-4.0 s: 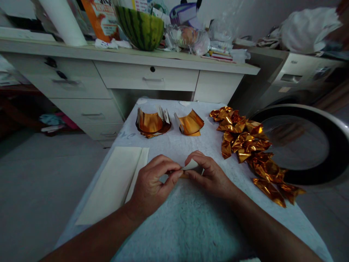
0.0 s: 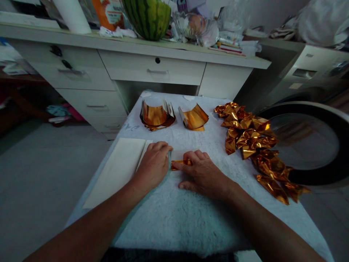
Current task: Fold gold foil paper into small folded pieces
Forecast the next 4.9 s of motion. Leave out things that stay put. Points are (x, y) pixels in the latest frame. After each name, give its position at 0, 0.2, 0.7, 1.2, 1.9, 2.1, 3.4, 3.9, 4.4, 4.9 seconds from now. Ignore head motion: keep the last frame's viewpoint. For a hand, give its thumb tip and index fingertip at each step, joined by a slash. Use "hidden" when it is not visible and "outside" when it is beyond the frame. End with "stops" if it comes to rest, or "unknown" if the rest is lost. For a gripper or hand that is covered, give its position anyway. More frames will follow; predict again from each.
left hand: (166, 154)/(174, 150) (167, 154)/(173, 149) (171, 155)/(174, 149) (169, 155)/(173, 153) (173, 152)/(180, 154) (173, 153)/(183, 156) (170, 154)/(178, 153) (170, 155)/(178, 152) (168, 157)/(175, 155) (171, 164)/(176, 165)

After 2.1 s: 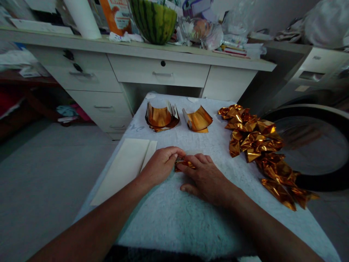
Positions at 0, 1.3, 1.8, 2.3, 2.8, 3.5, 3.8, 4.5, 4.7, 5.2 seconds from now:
gold foil paper sheet with white backing: (183, 164) (183, 163) (183, 163) (183, 163) (182, 163) (187, 160) (188, 161) stops
left hand: (177, 154)/(186, 157) (174, 155)/(182, 154) (174, 156)/(181, 153) (172, 158)/(179, 157) (175, 165)/(180, 166) (180, 170)/(182, 171) (175, 182)/(183, 171) (176, 186)/(181, 172) stops
right hand: (180, 189)/(177, 168) (180, 190)/(176, 168) (180, 189)/(176, 168) (179, 190)/(176, 168) (181, 186)/(179, 168) (186, 184)/(183, 169) (187, 189)/(180, 169) (182, 200)/(179, 173) (182, 199)/(179, 171) (193, 194)/(189, 172)

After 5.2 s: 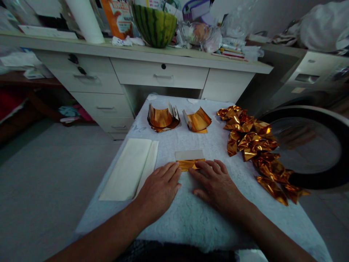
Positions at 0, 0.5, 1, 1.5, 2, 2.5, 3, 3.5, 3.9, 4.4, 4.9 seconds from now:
left hand: (178, 183)/(181, 170) (178, 182)/(181, 170) (179, 183)/(181, 171) (176, 183)/(181, 173) (177, 181)/(181, 173) (176, 181)/(181, 176) (175, 182)/(181, 177) (188, 170)/(188, 170) (184, 165)/(187, 167) (181, 162)/(188, 160) (182, 169)/(187, 163)
right hand: (193, 190)/(189, 171) (206, 190)/(200, 171) (210, 187)/(204, 170) (213, 173)/(209, 169) (181, 166)/(186, 165) (196, 165)/(198, 157) (210, 163)/(207, 162) (200, 167)/(195, 166) (201, 165)/(195, 166) (202, 165)/(197, 166) (198, 171)/(194, 172)

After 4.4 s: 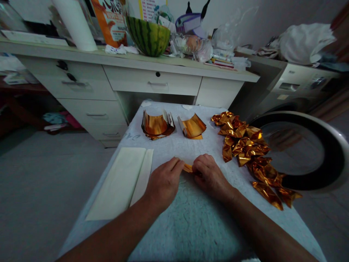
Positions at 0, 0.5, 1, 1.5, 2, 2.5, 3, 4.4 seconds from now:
left hand: (177, 171)/(184, 168) (178, 177)/(183, 171) (185, 179)/(188, 181) (185, 178)/(187, 182) (185, 175)/(186, 179) (184, 174)/(184, 179) (184, 174)/(184, 176) (180, 176)/(189, 173)
right hand: (198, 173)/(194, 174) (194, 179)/(190, 181) (191, 180)/(192, 180) (193, 178)/(194, 179) (194, 176)/(195, 177) (194, 175)/(196, 177) (194, 175)/(196, 177) (191, 175)/(193, 166)

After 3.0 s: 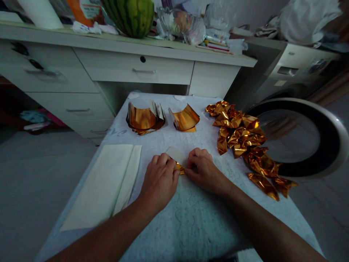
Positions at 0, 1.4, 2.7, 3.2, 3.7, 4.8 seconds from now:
gold foil paper sheet with white backing: (179, 162) (178, 163) (176, 162) (177, 161) (177, 154) (184, 163)
left hand: (176, 170)/(177, 172) (173, 172)/(182, 168) (173, 170)/(172, 149) (167, 160)/(169, 145) (171, 160)/(166, 145) (182, 179)/(183, 185)
right hand: (187, 170)/(189, 172) (184, 170)/(186, 161) (183, 171)/(185, 156) (188, 169)/(188, 161) (191, 155)/(193, 160) (190, 159)/(189, 153)

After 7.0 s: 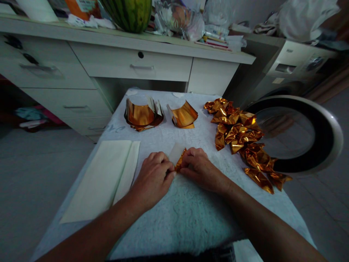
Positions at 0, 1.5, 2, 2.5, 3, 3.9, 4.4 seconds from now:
left hand: (173, 172)/(174, 175) (170, 170)/(171, 172) (168, 171)/(178, 166) (171, 172)/(178, 166) (170, 172)/(178, 166) (176, 171)/(180, 168) (174, 168)/(177, 154)
right hand: (181, 170)/(183, 171) (180, 166)/(184, 168) (180, 166)/(182, 166) (178, 169)/(181, 165) (182, 167)/(182, 165) (187, 161)/(187, 158) (185, 154)/(187, 150)

